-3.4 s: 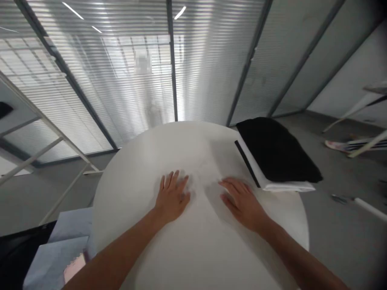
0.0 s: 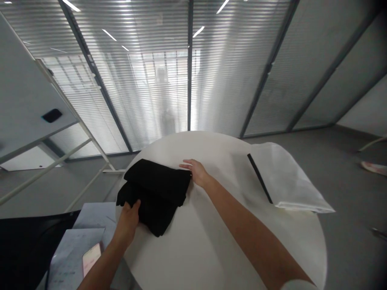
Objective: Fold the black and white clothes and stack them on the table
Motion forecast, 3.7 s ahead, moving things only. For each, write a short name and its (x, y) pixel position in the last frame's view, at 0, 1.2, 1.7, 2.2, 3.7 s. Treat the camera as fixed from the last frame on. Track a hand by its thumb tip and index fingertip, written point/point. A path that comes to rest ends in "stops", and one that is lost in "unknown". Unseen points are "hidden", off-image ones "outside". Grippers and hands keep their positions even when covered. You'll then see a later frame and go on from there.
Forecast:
left hand: (142, 199)/(141, 189) (151, 198)/(148, 202) (151, 198)/(146, 207) (155, 162)/(155, 167) (159, 161)/(158, 152)
right hand: (186, 161)/(182, 161) (180, 155)/(181, 153) (178, 150)/(176, 145) (169, 168)/(169, 163) (175, 141)/(175, 132)

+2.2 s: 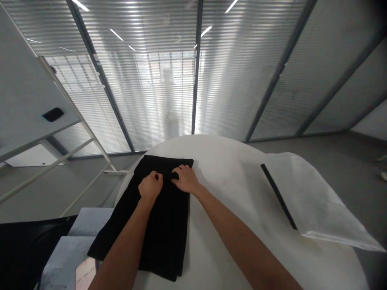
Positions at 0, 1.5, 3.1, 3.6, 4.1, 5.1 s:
plain black garment: (157, 211) (157, 198) (161, 256) stops
white garment: (313, 200) (313, 200) (313, 200) (313, 200) (312, 188) (183, 185)
left hand: (158, 172)/(158, 176) (163, 171)/(162, 160) (169, 175)/(174, 171) (173, 178)/(177, 176) (175, 177)/(177, 176) (175, 175)/(164, 163)
right hand: (174, 179)/(173, 172) (181, 148)/(181, 138) (192, 170)/(186, 172) unknown

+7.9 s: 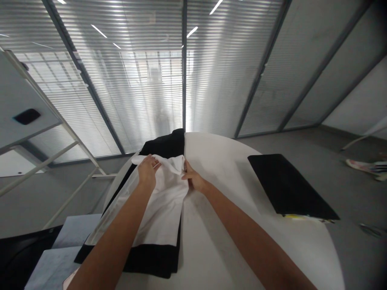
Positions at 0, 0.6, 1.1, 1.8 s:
white garment: (155, 203) (153, 202) (152, 196) (154, 190)
left hand: (154, 159)/(153, 155) (159, 170)/(163, 164) (164, 171)/(167, 169) (164, 169)/(167, 169)

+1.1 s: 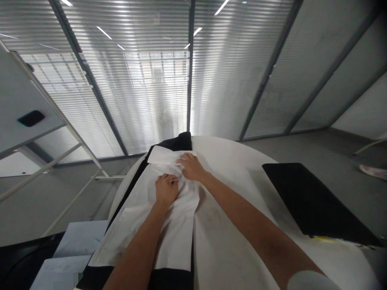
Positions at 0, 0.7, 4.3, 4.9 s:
white garment: (162, 211) (164, 204) (179, 157) (179, 157)
plain black garment: (312, 203) (312, 203) (178, 185) (162, 243)
left hand: (174, 181)/(177, 178) (174, 179)/(177, 179) (157, 177)/(170, 177) (122, 262)/(119, 230)
right hand: (184, 168)/(178, 162) (184, 150)/(182, 151) (211, 175)/(206, 167) (184, 179)/(180, 173)

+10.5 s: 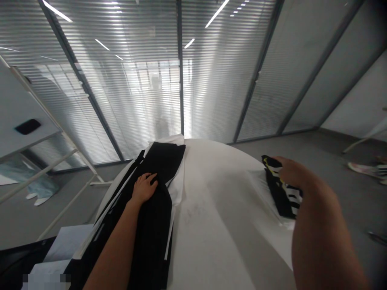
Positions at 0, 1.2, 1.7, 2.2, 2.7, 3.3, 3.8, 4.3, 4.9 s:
black shirt with yellow and white print: (282, 190) (186, 189) (179, 190) (134, 190) (137, 221) (139, 230) (151, 211) stops
left hand: (156, 181)/(156, 174) (179, 177)/(173, 171) (169, 171)/(170, 168) (95, 195)/(94, 179) (93, 259)/(89, 231) (133, 189)/(135, 195) (146, 174)/(141, 165) (144, 171)/(141, 164) (119, 177)/(124, 175)
right hand: (281, 171)/(270, 160) (194, 173)/(197, 156) (182, 195)/(180, 170) (176, 158)/(172, 153) (165, 167)/(166, 160) (169, 167)/(168, 165) (169, 168)/(169, 154) (164, 178)/(160, 161) (165, 181)/(161, 181)

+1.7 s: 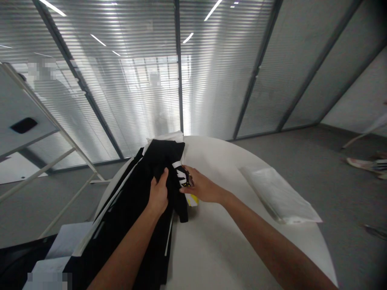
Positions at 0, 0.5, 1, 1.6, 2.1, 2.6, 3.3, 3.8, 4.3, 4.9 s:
black shirt with yellow and white print: (178, 187) (132, 187) (136, 218) (139, 227) (151, 208) (148, 209) (149, 210) (149, 208) (148, 201) (151, 207)
left hand: (167, 168)/(168, 165) (90, 192)/(89, 177) (91, 257)/(87, 229) (131, 186)/(133, 192) (145, 171)/(139, 162) (143, 167)/(139, 161) (117, 174)/(122, 172) (115, 173)/(119, 173) (121, 172)/(126, 172) (153, 178)/(157, 178)
right hand: (181, 191)/(179, 166) (174, 154)/(170, 149) (164, 163)/(164, 156) (168, 164)/(167, 161) (168, 165)/(168, 151) (163, 175)/(158, 158) (164, 178)/(159, 178) (158, 194)/(153, 194) unknown

